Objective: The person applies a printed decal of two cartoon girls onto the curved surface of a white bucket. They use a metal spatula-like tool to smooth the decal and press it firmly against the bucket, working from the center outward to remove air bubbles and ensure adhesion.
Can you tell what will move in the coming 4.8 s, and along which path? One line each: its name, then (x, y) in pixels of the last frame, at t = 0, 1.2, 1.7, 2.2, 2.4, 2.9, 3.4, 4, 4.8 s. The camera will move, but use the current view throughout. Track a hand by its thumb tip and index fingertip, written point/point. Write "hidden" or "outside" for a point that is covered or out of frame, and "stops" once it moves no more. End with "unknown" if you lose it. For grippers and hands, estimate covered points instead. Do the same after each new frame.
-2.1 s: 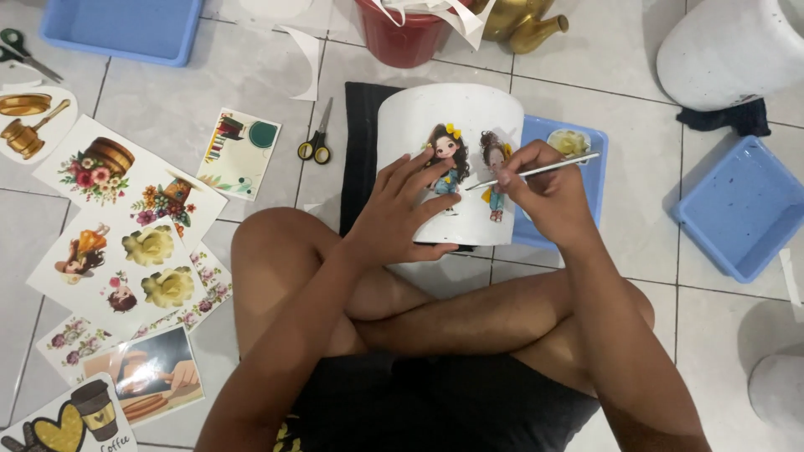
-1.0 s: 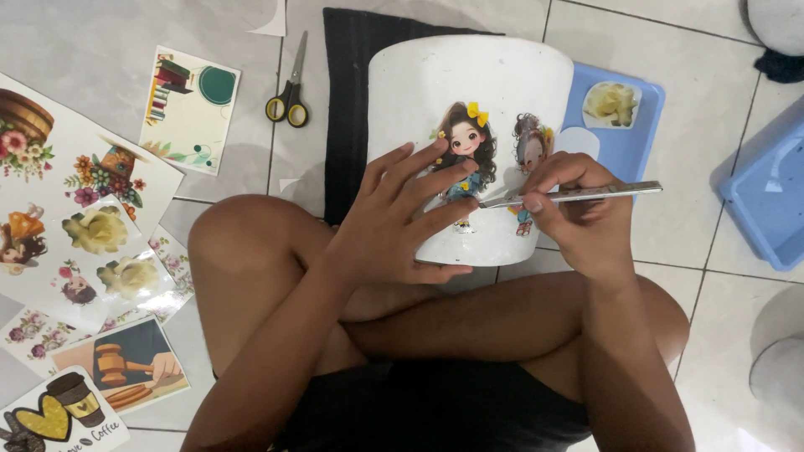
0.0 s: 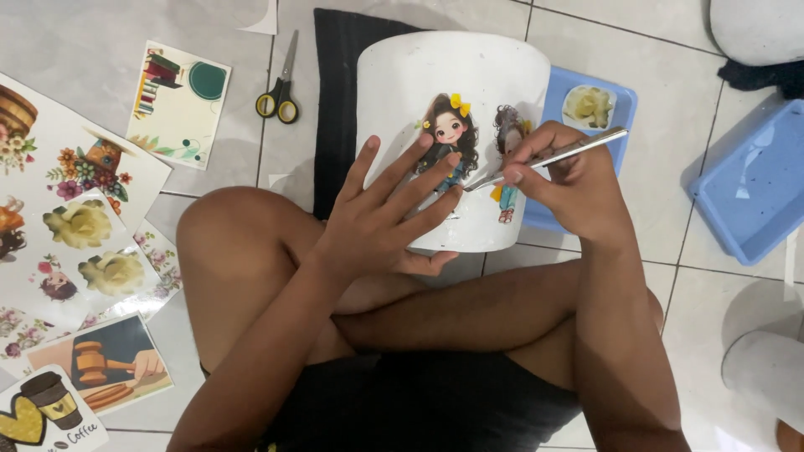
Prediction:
slim silver metal cutter tool: (546, 159) (530, 231) (507, 248) (509, 250) (505, 253) (471, 261) (466, 262) (551, 211) (543, 203)
right hand: (506, 170)/(518, 164) (497, 212)/(495, 201) (485, 216)/(484, 215) (486, 217)/(487, 223) (482, 220)/(490, 227) (468, 227)/(476, 231) (466, 228)/(473, 233) (513, 195)/(521, 185) (505, 193)/(509, 190)

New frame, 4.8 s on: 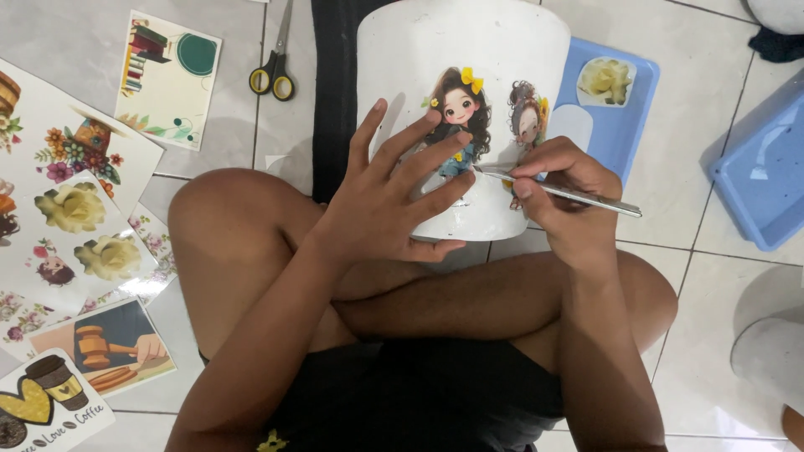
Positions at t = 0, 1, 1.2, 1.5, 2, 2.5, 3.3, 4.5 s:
slim silver metal cutter tool: (558, 190) (556, 194) (558, 191) (563, 184) (575, 150) (575, 136) (568, 103) (563, 80)
right hand: (516, 179)/(520, 176) (516, 179)/(520, 178) (519, 180)/(523, 177) (517, 177)/(521, 171) (525, 163)/(523, 152) (526, 162)/(521, 143) (528, 141)/(515, 135) (529, 125)/(508, 118)

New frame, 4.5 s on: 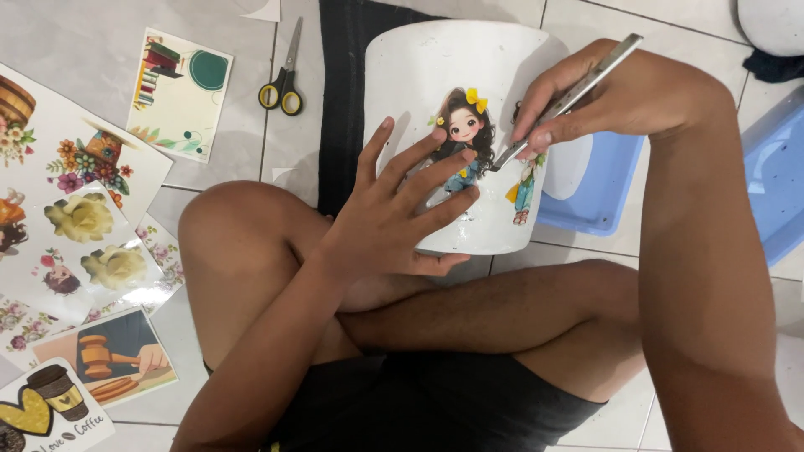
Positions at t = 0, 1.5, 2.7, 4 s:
slim silver metal cutter tool: (567, 102) (580, 168) (591, 181) (574, 185)
right hand: (534, 144)/(513, 137) (538, 172)/(538, 165) (555, 173)/(557, 175) (526, 189)/(529, 181)

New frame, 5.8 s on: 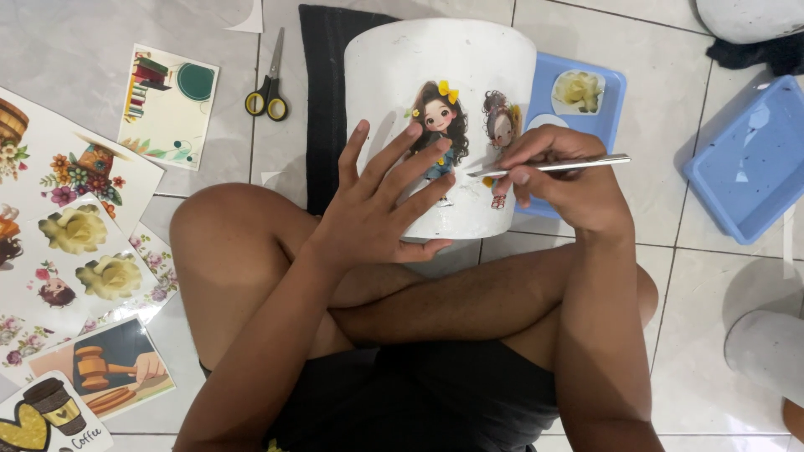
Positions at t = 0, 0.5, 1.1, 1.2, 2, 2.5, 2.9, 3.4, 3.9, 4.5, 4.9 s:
white bucket with cartoon girl decals: (438, 128) (442, 137) (442, 137) (442, 137) (442, 137) (442, 143) (443, 142) (439, 145) (446, 145) stops
slim silver metal cutter tool: (549, 166) (596, 150) (609, 164) (612, 162) (629, 110) (540, 166) (514, 153) (492, 161) (493, 168) (518, 159) (525, 157)
left hand: (460, 242)/(454, 175) (460, 234)/(491, 223) (477, 305)/(489, 310) (451, 276)/(459, 278) outside (458, 79)/outside (455, 88)/(446, 0) (461, 92)/(453, 12) (472, 94)/(464, 14) (466, 88)/(464, 18) (466, 86)/(464, 19)
right hand: (506, 171)/(509, 168) (576, 141)/(566, 142) (586, 150)/(578, 154) (593, 146)/(586, 150) (612, 92)/(587, 84) (518, 150)/(509, 129) (493, 131)/(488, 110) (473, 138)/(476, 119) (477, 148)/(481, 126) (496, 145)/(495, 123) (501, 148)/(501, 124)

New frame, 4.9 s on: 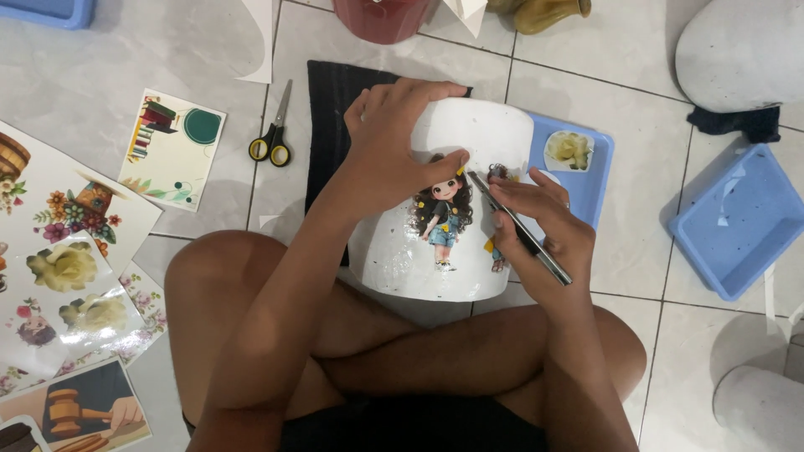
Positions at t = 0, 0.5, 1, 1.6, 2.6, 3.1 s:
slim silver metal cutter tool: (519, 227) (512, 238) (516, 241) (502, 254) (533, 248) (512, 248)
left hand: (464, 157)/(464, 97) (463, 157)/(464, 96) (464, 157)/(465, 95) (465, 157)/(464, 96) (475, 185)/(456, 79) (463, 180)/(453, 77)
right hand: (496, 216)/(496, 195) (494, 219)/(490, 205) (496, 225)/(495, 209) (489, 230)/(490, 221) (525, 229)/(531, 202) (497, 228)/(500, 212)

